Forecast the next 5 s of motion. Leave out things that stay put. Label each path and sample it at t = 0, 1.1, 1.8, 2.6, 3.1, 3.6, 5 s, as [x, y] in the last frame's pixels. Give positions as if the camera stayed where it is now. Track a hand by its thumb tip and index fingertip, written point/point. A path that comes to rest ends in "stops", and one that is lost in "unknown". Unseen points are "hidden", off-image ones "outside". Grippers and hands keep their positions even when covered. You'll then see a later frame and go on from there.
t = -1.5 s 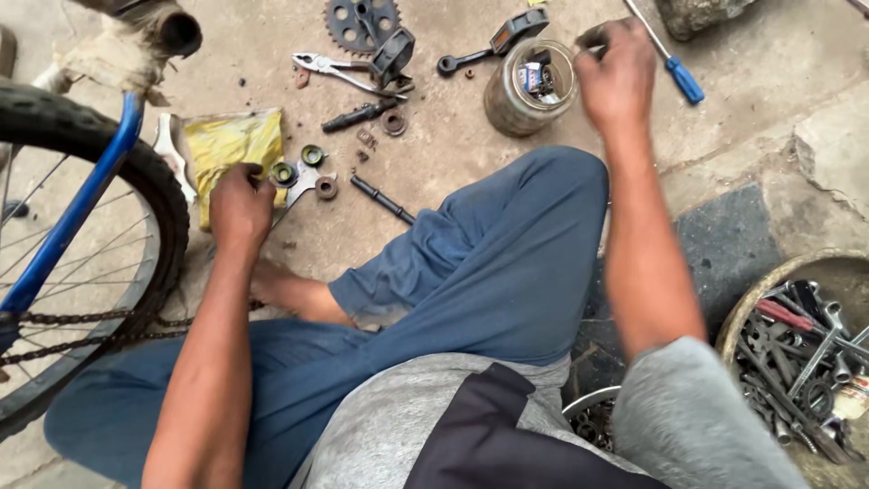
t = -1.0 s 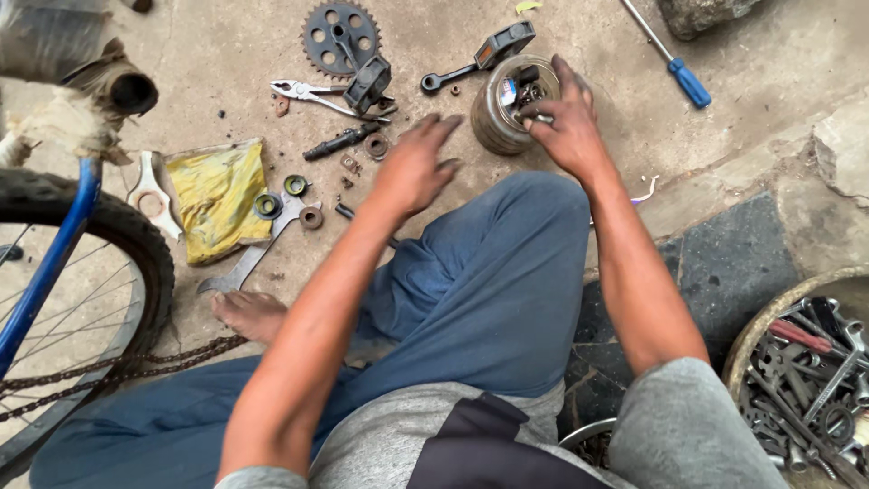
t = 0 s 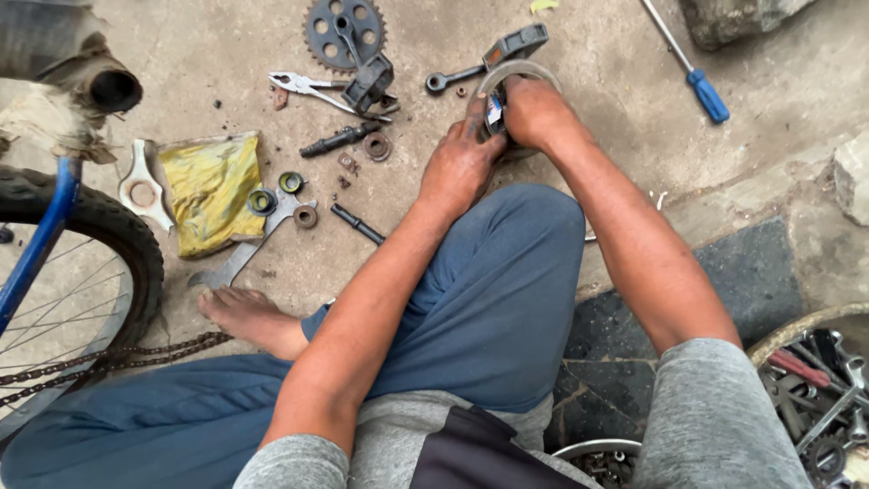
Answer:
clear plastic jar of small parts: [513, 103] [494, 122] [488, 127] [485, 125] [478, 118] [494, 125] [446, 153]
small clear bag of ball bearings: hidden hidden hidden hidden hidden [508, 98] [239, 187]
left hand: [488, 156]/[500, 144] [498, 161]/[493, 160] [520, 121]/[509, 129] [532, 108]/[528, 104] [528, 102]/[522, 105] [494, 91]/[492, 58] [222, 197]/[232, 184]
right hand: [509, 101]/[509, 91] [540, 110]/[544, 97] [536, 109]/[532, 106] [541, 98]/[541, 97] [536, 89]/[538, 89] [534, 94]/[530, 94] [275, 201]/[277, 204]

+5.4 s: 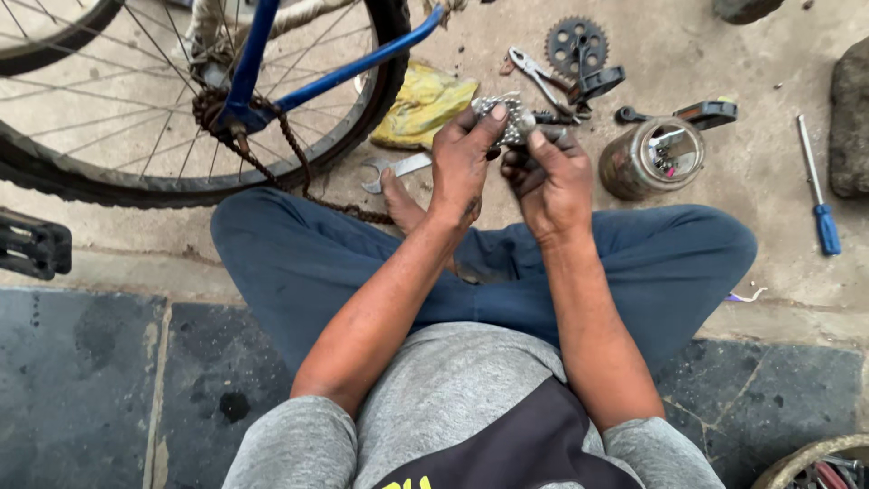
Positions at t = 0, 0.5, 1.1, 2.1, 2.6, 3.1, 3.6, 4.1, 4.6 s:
small clear bag of ball bearings: [504, 118] [511, 132] [517, 138] [538, 139] [545, 148] [573, 145] [553, 146] [545, 142] [529, 136]
left hand: [501, 109]/[510, 113] [510, 125]/[492, 118] [511, 122]/[493, 131] [529, 118]/[519, 127] [539, 131]/[528, 136] [566, 137]/[556, 130] [548, 132]/[535, 139] [541, 125]/[533, 132] [520, 114]/[518, 129]
right hand: [543, 131]/[538, 126] [532, 142]/[522, 131] [512, 163]/[509, 137] [538, 160]/[535, 141] [529, 164]/[529, 146] [568, 159]/[566, 147] [538, 163]/[537, 142] [538, 161]/[537, 142] [545, 152]/[539, 145]

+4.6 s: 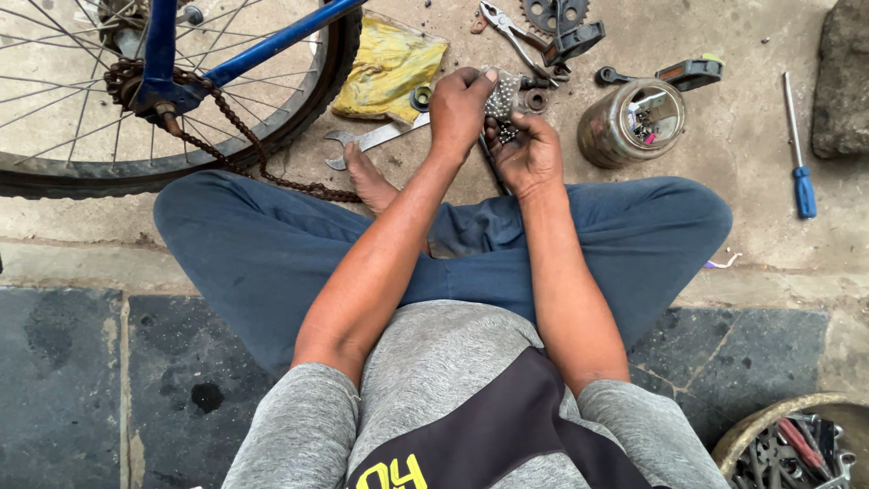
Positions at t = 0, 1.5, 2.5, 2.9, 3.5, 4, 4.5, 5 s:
small clear bag of ball bearings: [500, 96] [477, 119] [488, 61] stops
black greased bearing cup: [422, 96] [422, 96] [426, 92] [493, 59] [518, 69] [539, 77] [537, 76] [529, 76]
handful of loose steel ball bearings: [506, 133] [493, 145] [519, 101] [590, 87] [564, 107] [544, 104] [541, 106] [537, 110]
left hand: [491, 72]/[489, 89] [467, 93]/[473, 107] [430, 100]/[424, 78] [499, 80]/[504, 31] [543, 115]/[574, 90] [521, 92]/[535, 47] [522, 88]/[531, 47] [521, 93]/[533, 55]
right hand: [517, 113]/[511, 106] [499, 117]/[492, 119] [521, 52]/[509, 59] [653, 42]/[621, 22] [626, 67]/[582, 34] [549, 75]/[562, 34] [543, 76]/[554, 36] [540, 80]/[550, 34]

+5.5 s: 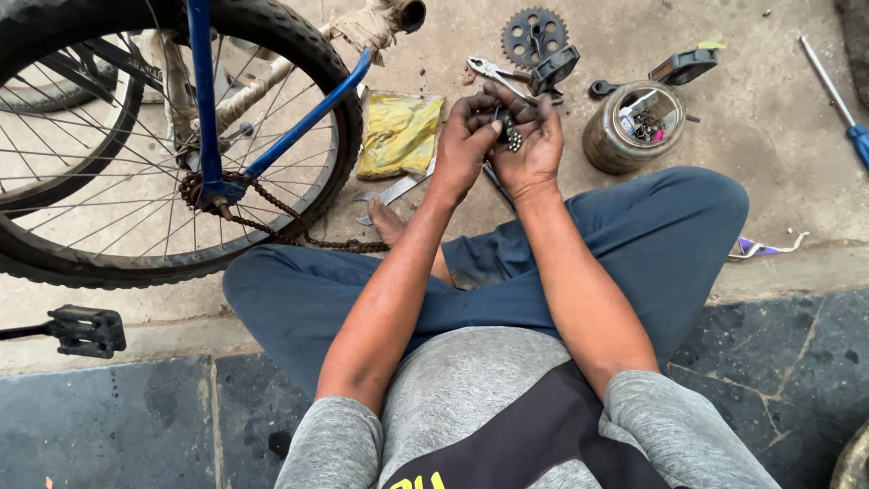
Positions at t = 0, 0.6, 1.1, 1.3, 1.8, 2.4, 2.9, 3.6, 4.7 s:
black greased bearing cup: [498, 122] [492, 120] [494, 128] [501, 139] [506, 142] [480, 128] [482, 135] [494, 144] [441, 126]
handful of loose steel ball bearings: [513, 139] [510, 140] [513, 139] [524, 137] [516, 142] [514, 143] [511, 144] [509, 149] [480, 153]
left hand: [496, 125]/[493, 101] [483, 119]/[483, 104] [484, 132]/[480, 115] [493, 133]/[485, 132] [502, 153]/[496, 133] [475, 131]/[475, 132] [474, 136]/[478, 145] [483, 146]/[485, 143] [424, 130]/[437, 130]
right hand: [547, 93]/[501, 87] [509, 112]/[494, 86] [549, 94]/[507, 89] [574, 89]/[517, 88] [565, 92]/[503, 87] [486, 120]/[478, 92] [535, 95]/[499, 93] [544, 99]/[500, 102] [471, 121]/[466, 126]

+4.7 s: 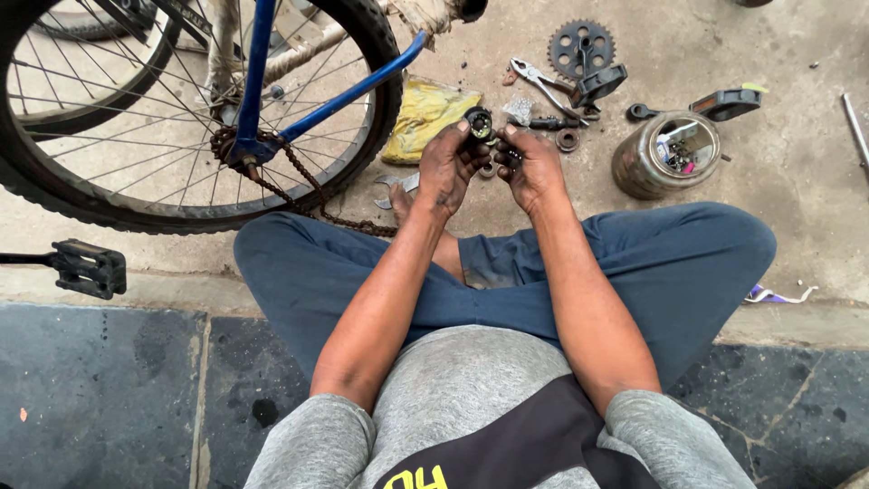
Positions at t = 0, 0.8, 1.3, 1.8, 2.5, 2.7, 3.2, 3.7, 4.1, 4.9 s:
black greased bearing cup: [479, 124] [491, 132] [485, 135] [431, 139] stops
black greased bearing cup: hidden hidden hidden [490, 138] [494, 139] [497, 126] [513, 134] [535, 146] [532, 143] [507, 125]
handful of loose steel ball bearings: [512, 156] hidden hidden hidden hidden [624, 134] [572, 143] [546, 146] hidden hidden
left hand: [461, 124]/[473, 126] [481, 137]/[485, 133] [468, 133]/[476, 134] [427, 119]/[431, 129] [488, 142]/[486, 133] [509, 136]/[495, 116] [557, 147]/[581, 118] [532, 163]/[547, 130] [527, 156]/[532, 126] [500, 138]/[497, 107]
right hand: [509, 124]/[503, 128] [501, 140]/[501, 137] [492, 143]/[495, 135] [606, 108]/[588, 113] [667, 93]/[663, 63] [674, 91]/[647, 78] [634, 108]/[581, 82] [609, 106]/[549, 93] [586, 107]/[534, 102] [519, 125]/[518, 113]

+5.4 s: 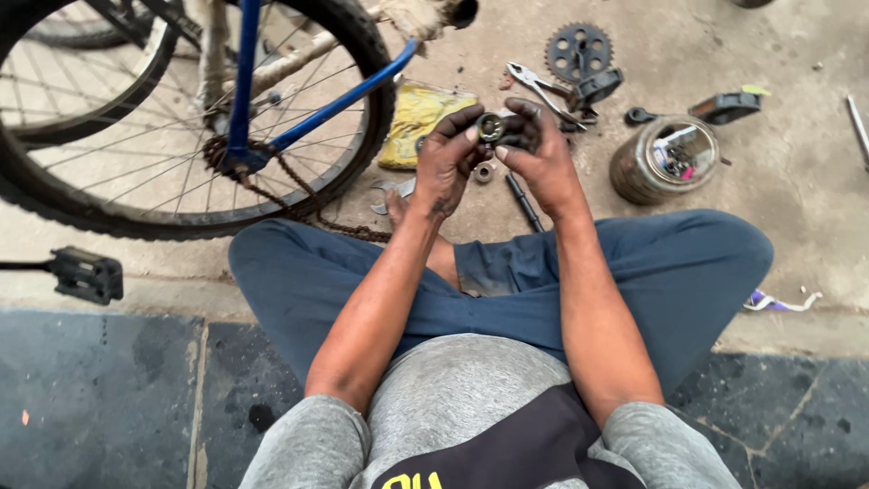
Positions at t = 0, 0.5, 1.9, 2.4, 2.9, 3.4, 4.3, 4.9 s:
small clear bag of ball bearings: [515, 114] [515, 114] [493, 146] [514, 164] [520, 159] [514, 162] [517, 164] [507, 159]
black greased bearing cup: [490, 129] [481, 139] [477, 192] hidden hidden hidden hidden hidden
left hand: [475, 131]/[480, 110] [462, 137]/[467, 127] [477, 147]/[504, 170] [510, 164]/[484, 169] [516, 142]/[500, 145] [512, 134]/[493, 145] [518, 143]/[495, 152] [499, 132]/[496, 156]
right hand: [500, 153]/[509, 111] [536, 136]/[541, 96] [517, 148]/[514, 139] [518, 179]/[512, 167] [518, 163]/[514, 153] [526, 169]/[512, 148] [516, 170]/[511, 164] [533, 158]/[519, 160]

